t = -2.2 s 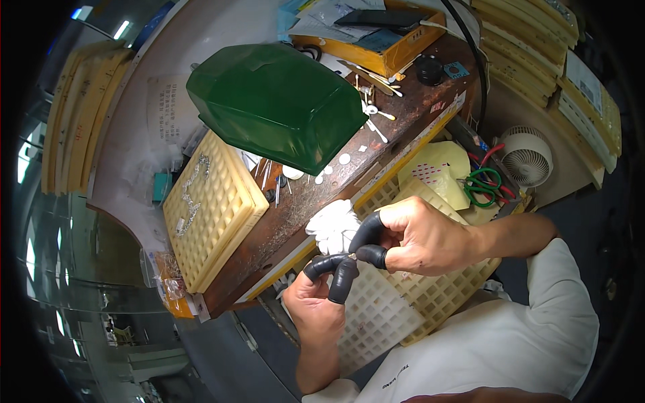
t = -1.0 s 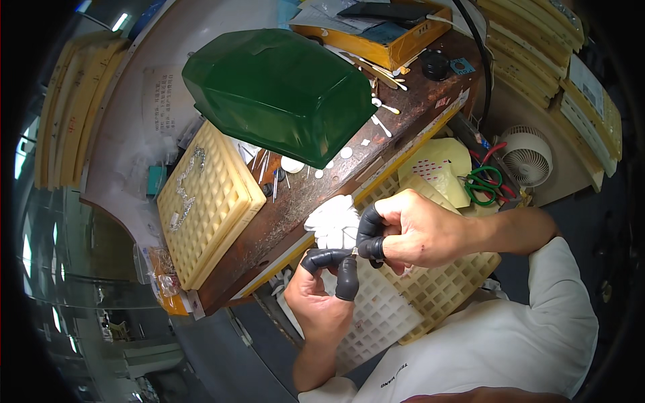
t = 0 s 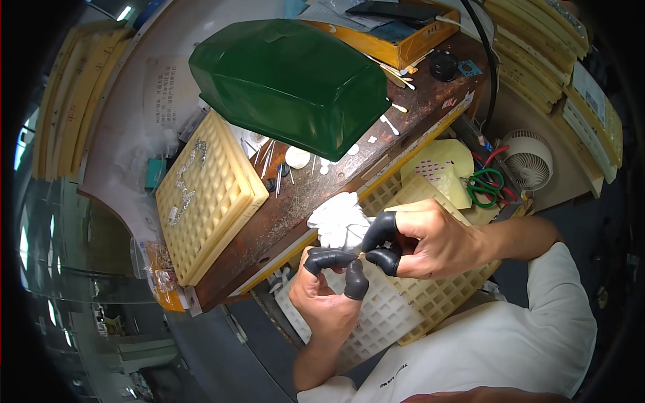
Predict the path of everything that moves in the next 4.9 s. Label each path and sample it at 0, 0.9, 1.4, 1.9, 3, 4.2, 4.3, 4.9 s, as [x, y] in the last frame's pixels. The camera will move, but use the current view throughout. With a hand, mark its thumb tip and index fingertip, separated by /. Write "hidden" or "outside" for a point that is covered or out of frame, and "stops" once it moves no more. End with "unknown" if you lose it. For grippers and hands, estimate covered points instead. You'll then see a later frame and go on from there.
small gold jewelry piece: [361, 256] [363, 256] [362, 256] [362, 254] [361, 252] [346, 247] stops
left hand: [357, 265]/[348, 260] [358, 266]/[349, 261] [360, 265]/[350, 261] [360, 263]/[350, 259] [360, 262]/[349, 254] [344, 255]/[337, 253] stops
right hand: [390, 259]/[381, 246] [393, 260]/[380, 249] [386, 259]/[376, 248] [391, 261]/[375, 247] [390, 254]/[372, 243] [372, 252]/[360, 250] [372, 254]/[360, 251] [374, 257]/[355, 245]

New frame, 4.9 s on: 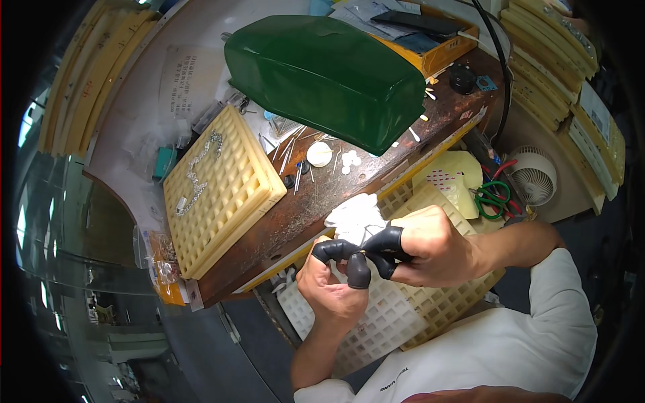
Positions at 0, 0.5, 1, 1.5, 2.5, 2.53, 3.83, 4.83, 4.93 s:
small gold jewelry piece: [363, 251] [365, 251] [377, 240] [414, 225] hidden hidden [424, 228] stops
left hand: [358, 256]/[351, 253] [354, 252]/[346, 248] [347, 253]/[338, 244] [341, 250]/[335, 238] [340, 256]/[336, 241] [340, 256]/[336, 242] [336, 254]/[330, 243] stops
right hand: [387, 260]/[371, 246] [408, 272]/[415, 265] [397, 248]/[388, 236] [424, 232]/[421, 228] [443, 233]/[447, 225] [443, 233]/[446, 224] [466, 279]/[468, 269] [481, 251]/[486, 244] [481, 254]/[485, 247]

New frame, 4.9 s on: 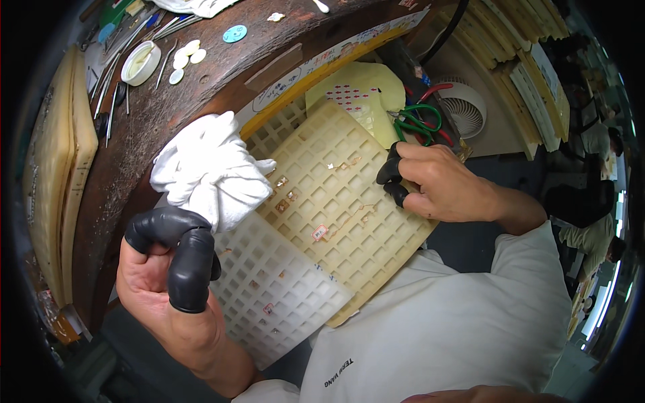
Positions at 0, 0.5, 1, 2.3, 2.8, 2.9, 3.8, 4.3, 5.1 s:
small gold jewelry piece: hidden hidden hidden [299, 101] [268, 173] [267, 173] [415, 87] [578, 207] [283, 203]
left hand: [192, 239]/[180, 219] [206, 227]/[194, 198] [215, 225]/[199, 211] [208, 236]/[195, 216] [210, 228]/[192, 215] [210, 228]/[193, 216] [193, 242]/[181, 228] [210, 234]/[201, 214] [218, 224]/[202, 213]
right hand: [413, 194]/[419, 186] [386, 224]/[388, 212] [374, 175]/[371, 163] [327, 100]/[321, 84] [283, 159]/[285, 171] [285, 159]/[286, 171] [450, 65]/[406, 84] [546, 81]/[499, 97] [314, 207]/[280, 185]

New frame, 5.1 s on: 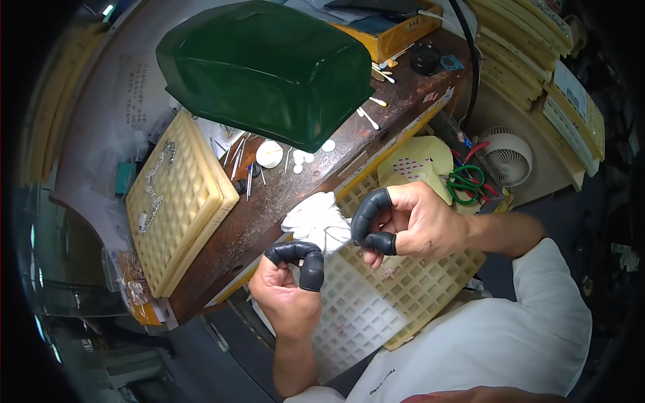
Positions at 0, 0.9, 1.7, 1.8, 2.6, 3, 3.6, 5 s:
small gold jewelry piece: [358, 245] [354, 221] [332, 247] [331, 246] [334, 247] [335, 248] [333, 246] [330, 243]
left hand: [314, 257]/[305, 249] [314, 259]/[305, 250] [328, 256]/[316, 249] [329, 256]/[318, 249] [332, 256]/[322, 252] [333, 257]/[324, 254] [332, 254]/[323, 253] [329, 252]/[318, 245]
right hand: [376, 248]/[356, 234] [369, 226]/[356, 214] [352, 253]/[342, 239] [350, 255]/[340, 239] [354, 257]/[344, 237] [352, 259]/[349, 238] [350, 256]/[348, 238] [354, 250]/[345, 233]

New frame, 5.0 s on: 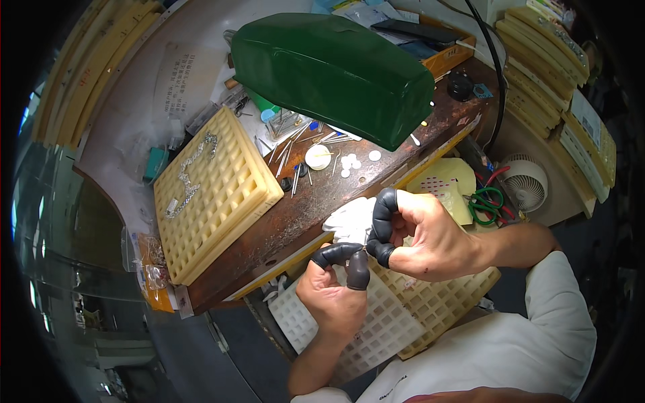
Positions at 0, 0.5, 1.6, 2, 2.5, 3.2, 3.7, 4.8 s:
left hand: [361, 256]/[352, 249] [362, 257]/[351, 248] [362, 254]/[356, 250] [362, 253]/[356, 249] [361, 255]/[355, 249] [361, 253]/[353, 245] [363, 254]/[351, 243] [349, 259]/[349, 241]
right hand: [387, 255]/[380, 238] [383, 257]/[385, 240] [373, 244]/[378, 234] [373, 244]/[380, 234] [382, 251]/[379, 238] [380, 248]/[379, 230] [378, 253]/[379, 233] [385, 233]/[385, 219]

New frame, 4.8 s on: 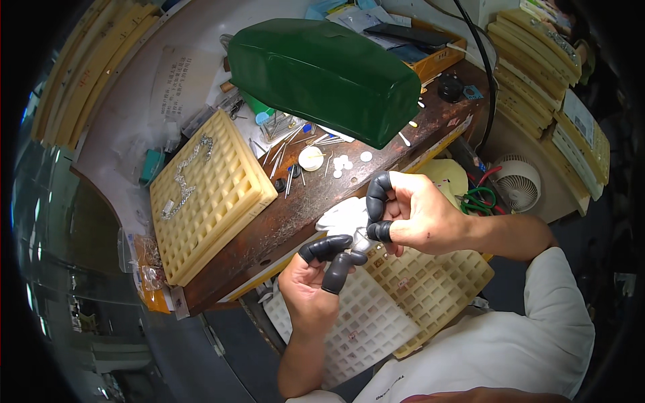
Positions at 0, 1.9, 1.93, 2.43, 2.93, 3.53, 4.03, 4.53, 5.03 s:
small gold jewelry piece: [348, 251] [356, 255] [356, 255] [362, 257] [369, 258] [374, 261] [374, 259] stops
left hand: [342, 258]/[342, 240] [358, 267]/[345, 245] [358, 267]/[345, 246] [358, 271]/[352, 261] [356, 273]/[357, 267] [361, 282]/[366, 270] [362, 280]/[367, 269] [362, 281]/[368, 269] [368, 273]/[369, 266]
right hand: [377, 232]/[377, 218] [387, 241]/[379, 221] [388, 242]/[378, 222] [400, 258]/[384, 240] [404, 250]/[390, 246] [401, 255]/[390, 250] [399, 252]/[400, 245] [400, 253]/[404, 242] [403, 249]/[401, 238]

